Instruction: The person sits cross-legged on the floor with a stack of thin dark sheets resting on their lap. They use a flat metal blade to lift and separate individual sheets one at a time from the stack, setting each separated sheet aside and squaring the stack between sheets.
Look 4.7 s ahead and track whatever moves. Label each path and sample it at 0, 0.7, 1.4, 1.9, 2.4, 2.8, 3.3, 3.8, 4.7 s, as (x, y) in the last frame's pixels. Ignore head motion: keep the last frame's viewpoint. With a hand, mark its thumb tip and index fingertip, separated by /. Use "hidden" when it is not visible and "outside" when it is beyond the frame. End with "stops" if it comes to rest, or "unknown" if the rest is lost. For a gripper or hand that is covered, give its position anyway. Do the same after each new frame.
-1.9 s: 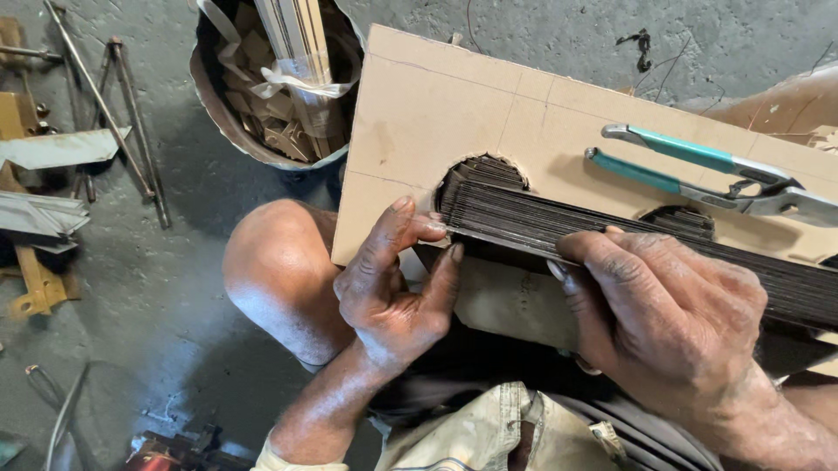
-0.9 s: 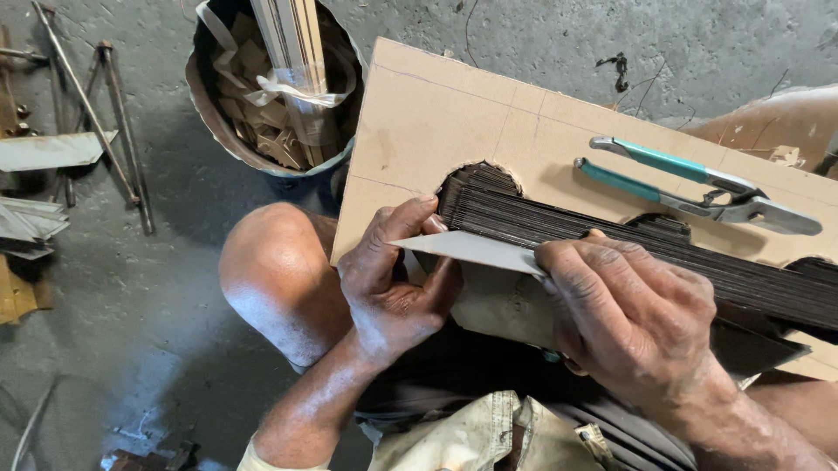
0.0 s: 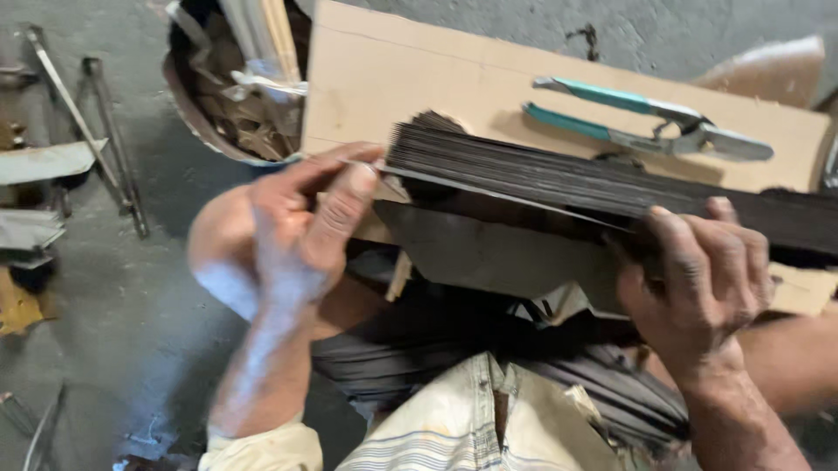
thin grey steel lamination sheet: (576, 215) (595, 226) (599, 222) (608, 223) (613, 223) hidden hidden hidden hidden
thin grey steel lamination sheet: hidden (576, 268) (576, 268) (576, 268) (576, 268) (576, 268) (573, 263) (566, 265) (597, 280)
left hand: (351, 181)/(361, 151) (356, 184)/(350, 177) (394, 187)/(347, 144) (405, 186)/(360, 126) (456, 204)/(456, 193) (542, 265)/(550, 242) (535, 293)/(523, 261) (527, 294)/(523, 261) (526, 267)/(552, 237)
right hand: (639, 234)/(654, 205) (708, 247)/(739, 239) (715, 258)/(715, 248) (722, 259)/(716, 243) (758, 249)/(764, 252) (624, 306)/(642, 291) (587, 297)/(601, 252) (584, 299)/(603, 234) (763, 308)/(784, 302)

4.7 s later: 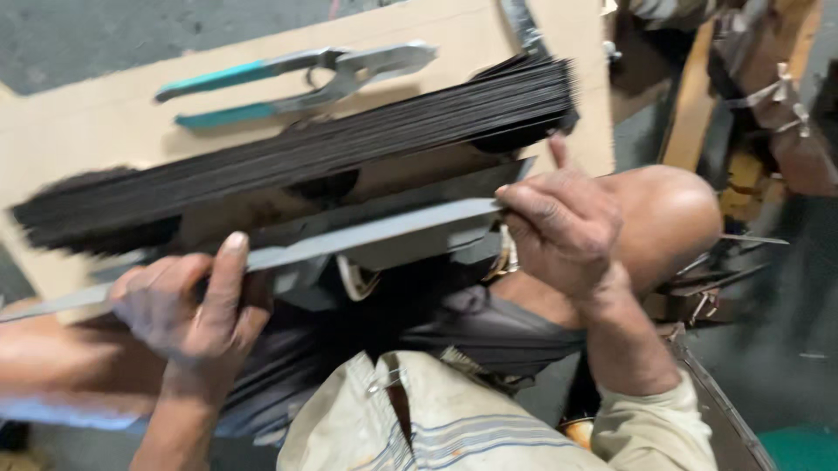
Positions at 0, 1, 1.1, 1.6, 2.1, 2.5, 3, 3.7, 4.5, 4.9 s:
thin grey steel lamination sheet: (295, 251) (371, 180) (372, 178) (394, 168) (384, 174) (405, 157) (338, 177) (341, 181) (324, 178) (325, 183)
left hand: (261, 263)/(241, 230) (482, 158)/(494, 103) (488, 157)/(500, 102) (515, 160)/(533, 103) (513, 149)/(535, 101) (351, 168)/(370, 127) (220, 202)/(229, 184) (220, 202)/(226, 185) (229, 218)/(233, 195) (227, 208)/(236, 198)
right hand: (500, 196)/(501, 183) (559, 158)/(577, 139) (557, 159)/(577, 138) (554, 152)/(566, 140) (557, 156)/(573, 133) (609, 144)/(639, 136) (557, 142)/(559, 133) (546, 141)/(546, 137) (533, 144)/(517, 136) (535, 146)/(509, 139)

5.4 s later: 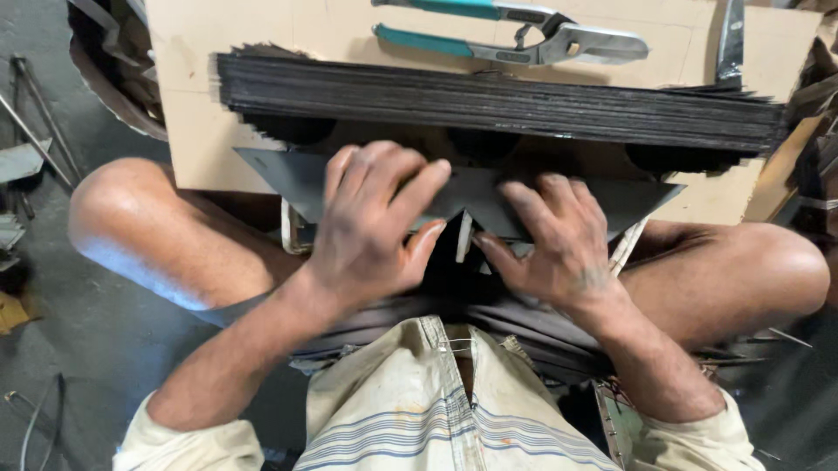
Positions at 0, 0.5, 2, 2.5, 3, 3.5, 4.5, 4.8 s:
thin grey steel lamination sheet: (465, 190) (465, 183) (426, 146) (410, 132) (418, 139) (411, 138) (374, 107) (366, 103)
left hand: (437, 221)/(445, 158) (432, 221)/(418, 185) (235, 146)/(148, 104) (261, 141)/(165, 95) (251, 133)/(198, 107) (254, 137)/(201, 97) (250, 113)/(172, 84) (245, 114)/(185, 92)
right hand: (488, 239)/(507, 191) (487, 231)/(508, 184) (370, 151)/(346, 117) (333, 120)/(304, 73) (341, 128)/(312, 77) (353, 130)/(318, 75) (355, 83)/(347, 55) (346, 70)/(355, 57)

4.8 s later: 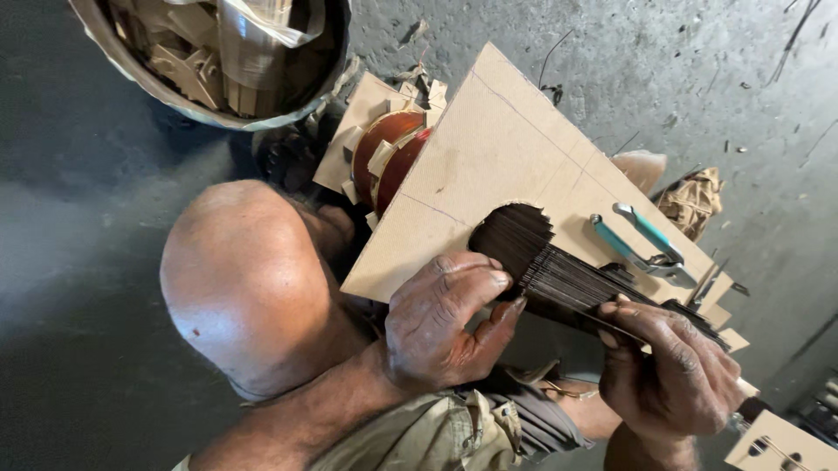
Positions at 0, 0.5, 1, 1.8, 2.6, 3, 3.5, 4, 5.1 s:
thin grey steel lamination sheet: (609, 326) (605, 323) (611, 342) (601, 333) (596, 348) (612, 353) (608, 348) (600, 342) (613, 342)
left hand: (517, 298)/(499, 278) (515, 298)/(503, 284) (514, 297)/(526, 241) (512, 301)/(487, 234) (491, 311)/(462, 265) (491, 309)/(454, 272) (491, 307)/(451, 278) (484, 300)/(438, 270) (521, 296)/(513, 241)
right hand: (620, 307)/(630, 301) (619, 307)/(634, 303) (620, 318)/(628, 310) (597, 316)/(611, 297) (638, 366)/(666, 370) (651, 361)/(683, 371) (638, 355)/(673, 361) (630, 344)/(653, 351) (643, 362)/(650, 358)

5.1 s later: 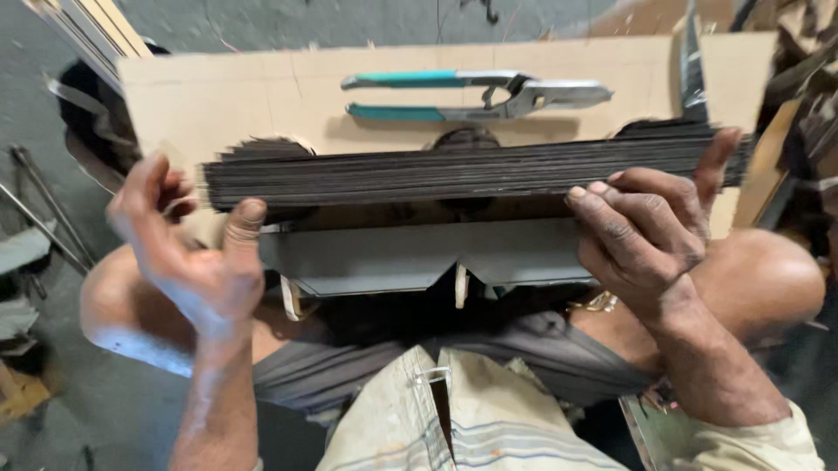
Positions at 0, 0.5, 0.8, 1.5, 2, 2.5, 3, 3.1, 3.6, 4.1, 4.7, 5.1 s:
thin grey steel lamination sheet: (452, 245) (452, 245) (454, 237) (432, 225) (462, 238) (454, 233) (491, 215) (499, 218) (499, 220) (505, 212) (503, 202) (539, 194)
left hand: (262, 203)/(163, 164) (316, 206)/(315, 205) (429, 283)/(412, 250) (434, 282)/(411, 251) (417, 274)/(415, 259) (545, 254)/(588, 221) (682, 205)/(754, 153) (681, 207)/(750, 153) (675, 198)/(743, 154) (676, 210)/(743, 164) (706, 201)/(761, 167) (646, 189)/(711, 161)
right hand: (598, 207)/(583, 196) (622, 192)/(616, 180) (497, 286)/(501, 260) (477, 278)/(472, 220) (586, 267)/(600, 246) (675, 245)/(699, 239) (680, 217)/(714, 196) (684, 214)/(714, 196) (689, 212)/(709, 200) (695, 205)/(706, 200) (705, 201)/(717, 184) (781, 212)/(822, 209)

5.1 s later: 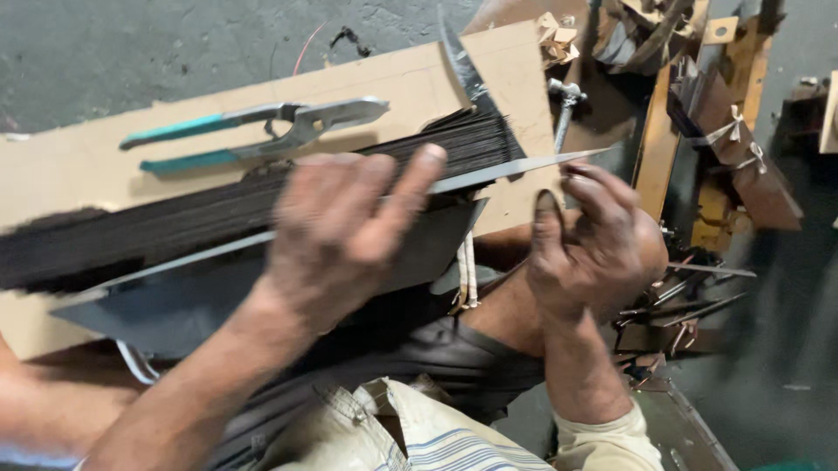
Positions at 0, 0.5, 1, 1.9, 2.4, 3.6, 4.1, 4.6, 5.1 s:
thin grey steel lamination sheet: (354, 212) (322, 214) (305, 221) (314, 219) (318, 218) (262, 222) (267, 222) (263, 221) (280, 219)
flat pointed metal blade: (469, 79) (469, 79) (469, 79) (469, 79) (469, 79) hidden (441, 247) (400, 245) (437, 234)
left hand: (393, 192)/(427, 154) (206, 252)/(204, 245) (185, 249)/(179, 231) (222, 252)/(208, 233) (223, 247)/(211, 235) (221, 235)/(214, 226) (222, 242)/(212, 228) (220, 234)/(210, 228) (231, 231)/(222, 223)
right hand: (546, 187)/(575, 177) (502, 179)/(501, 175) (502, 184)/(497, 174) (498, 179)/(501, 175) (500, 180)/(504, 170) (521, 277)/(524, 256) (514, 278)/(493, 248) (484, 304)/(447, 268) (495, 284)/(472, 255)

